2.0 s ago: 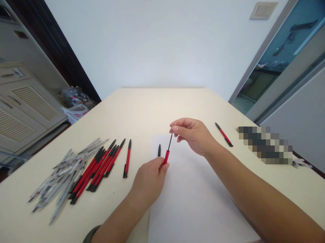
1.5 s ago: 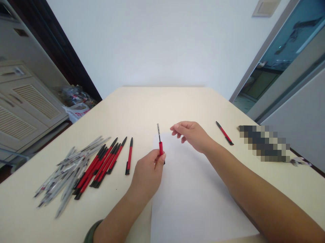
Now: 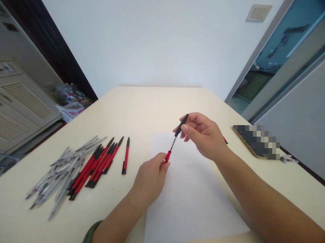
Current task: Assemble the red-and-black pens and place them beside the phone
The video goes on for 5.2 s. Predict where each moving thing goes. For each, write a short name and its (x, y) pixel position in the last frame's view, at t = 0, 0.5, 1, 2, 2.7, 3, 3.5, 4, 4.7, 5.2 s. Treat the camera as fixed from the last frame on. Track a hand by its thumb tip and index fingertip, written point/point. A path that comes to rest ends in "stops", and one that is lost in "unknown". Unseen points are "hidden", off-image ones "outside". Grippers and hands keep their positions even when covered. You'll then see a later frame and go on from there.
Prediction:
red pen barrel: (168, 158) (168, 158) (168, 152) (162, 152) (164, 152) (163, 152) (164, 153) (163, 155) (162, 156) (158, 158)
black pen tip: (182, 125) (178, 129) (177, 138) (174, 140) (174, 141) (174, 141) (172, 142) (172, 144) (171, 144) (148, 141)
left hand: (167, 163)/(170, 165) (167, 163)/(170, 164) (166, 158)/(170, 157) (163, 154)/(161, 156) (161, 154)/(162, 160) (161, 153)/(162, 155) (164, 155)/(164, 163) (166, 157)/(165, 159) (165, 157)/(163, 159) (154, 145)/(157, 150)
right hand: (184, 127)/(182, 122) (179, 132)/(177, 128) (179, 139)/(178, 138) (173, 140)/(174, 143) (173, 140)/(174, 144) (173, 142)/(174, 145) (171, 143)/(176, 147) (170, 144)/(176, 148) (169, 144)/(175, 149) (167, 162)/(157, 160)

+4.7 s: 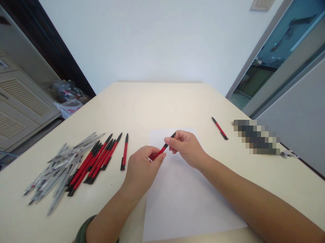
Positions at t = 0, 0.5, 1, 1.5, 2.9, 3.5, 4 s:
red pen barrel: (161, 151) (156, 154) (207, 118) (210, 122) (176, 124) stops
black pen tip: (170, 140) (146, 136) (193, 139) (193, 139) (164, 130) stops
left hand: (164, 153)/(162, 155) (152, 141)/(156, 145) (160, 147)/(164, 151) (166, 156)/(166, 155) unknown
right hand: (167, 139)/(174, 144) (166, 158)/(155, 156) (220, 102)/(207, 116) (217, 104)/(202, 113) (166, 129)/(165, 131) stops

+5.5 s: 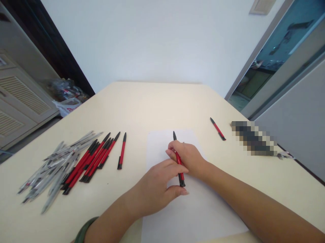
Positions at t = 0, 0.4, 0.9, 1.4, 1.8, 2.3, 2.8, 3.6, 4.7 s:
red pen barrel: (179, 164) (179, 167) (177, 167) (176, 162) (181, 147) (213, 127) (213, 127) hidden (217, 135)
black pen tip: (175, 137) (172, 139) (170, 140) (167, 136) (176, 127) (207, 122) (206, 123) hidden (206, 124)
red pen barrel: (121, 155) (121, 155) (121, 155) (121, 155) (121, 155) (121, 155) (121, 155) (134, 148) (178, 173)
black pen tip: (125, 137) (125, 137) (125, 137) (125, 137) (125, 137) (125, 137) (125, 137) (139, 130) (157, 148)
left hand: (187, 192)/(188, 171) (187, 192)/(187, 177) (186, 190)/(185, 179) (186, 186)/(185, 171) (184, 185)/(185, 156) (179, 212)/(185, 180) (173, 187)/(175, 166) (139, 146)/(135, 152) (160, 148)/(166, 150)
right hand: (169, 151)/(170, 150) (168, 157)/(167, 154) (166, 159)/(167, 156) (171, 155)/(164, 147) (180, 138)/(176, 128) (212, 127)/(212, 127) (211, 127)/(212, 128) (202, 123)/(202, 129) (167, 163)/(171, 168)

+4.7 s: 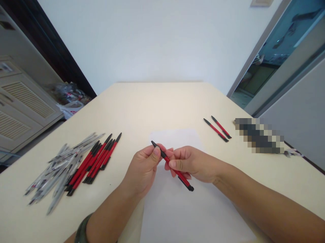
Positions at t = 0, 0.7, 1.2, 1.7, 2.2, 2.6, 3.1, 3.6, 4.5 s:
red pen barrel: (179, 174) (181, 173) (178, 173) (179, 168) (178, 169) (177, 168) (180, 171) (181, 167) (176, 172)
left hand: (161, 149)/(167, 150) (161, 146)/(166, 150) (160, 145)/(165, 150) (155, 143)/(162, 142) (154, 142)/(159, 145) (154, 143)/(157, 145) (161, 147)/(163, 147) (160, 146)/(163, 142) (158, 145)/(160, 143)
right hand: (169, 163)/(172, 169) (169, 161)/(176, 167) (168, 159)/(172, 169) (171, 156)/(171, 169) (169, 159)/(171, 168) (169, 155)/(169, 167) (169, 160)/(174, 161) (169, 156)/(174, 159) (167, 160)/(172, 164)

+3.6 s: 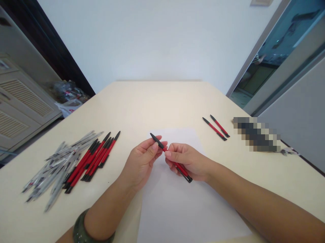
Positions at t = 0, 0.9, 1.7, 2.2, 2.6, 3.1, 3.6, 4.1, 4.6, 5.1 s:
red pen barrel: (178, 165) (173, 169) (181, 171) (183, 172) (188, 165) (189, 157) (188, 165) (190, 160) (193, 146) (191, 146)
black pen tip: (157, 140) (154, 144) (152, 142) (148, 142) (142, 140) (156, 149) (156, 151) (156, 155) stops
small metal spring: hidden hidden hidden hidden (162, 141) (168, 133) (160, 142) (146, 137) hidden hidden
thin ink refill: hidden hidden hidden (162, 153) (167, 145) (172, 137) (166, 147) (168, 143) (180, 127) (179, 129)
left hand: (158, 144)/(161, 139) (156, 142)/(158, 140) (156, 143)/(156, 144) (151, 141)/(152, 144) (145, 138)/(144, 147) (159, 151)/(151, 157) (161, 147)/(162, 145) (150, 140)/(149, 145) (164, 146)/(160, 152) (164, 147)/(164, 149)
right hand: (167, 153)/(172, 157) (165, 158)/(170, 162) (166, 156)/(163, 161) (167, 157)/(166, 164) (172, 150)/(171, 157) (176, 142)/(175, 148) (171, 150)/(170, 158) (175, 148)/(175, 154) (186, 133)/(183, 138) (184, 135)/(182, 139)

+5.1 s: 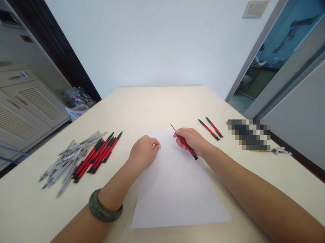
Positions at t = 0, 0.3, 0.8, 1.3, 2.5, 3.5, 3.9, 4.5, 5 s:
red pen barrel: (187, 146) (182, 150) (175, 164) (157, 153) (188, 142) (190, 142) (176, 140) (150, 145) (157, 145)
thin ink refill: (174, 128) (170, 127) (170, 127) (172, 142) stops
left hand: (160, 145)/(160, 146) (170, 148)/(170, 150) (171, 157)/(168, 166) (156, 147)/(153, 156) (146, 141)/(144, 144) (143, 140)/(143, 143) (160, 145)/(163, 142) (155, 141)/(158, 145) (160, 146)/(162, 149)
right hand: (178, 134)/(176, 138) (172, 133)/(170, 138) (171, 130)/(167, 134) (171, 143)/(177, 149) (188, 135)/(198, 143) (190, 143)/(197, 146) (178, 142)/(183, 149) (171, 140)/(176, 145) (178, 147)/(179, 151)

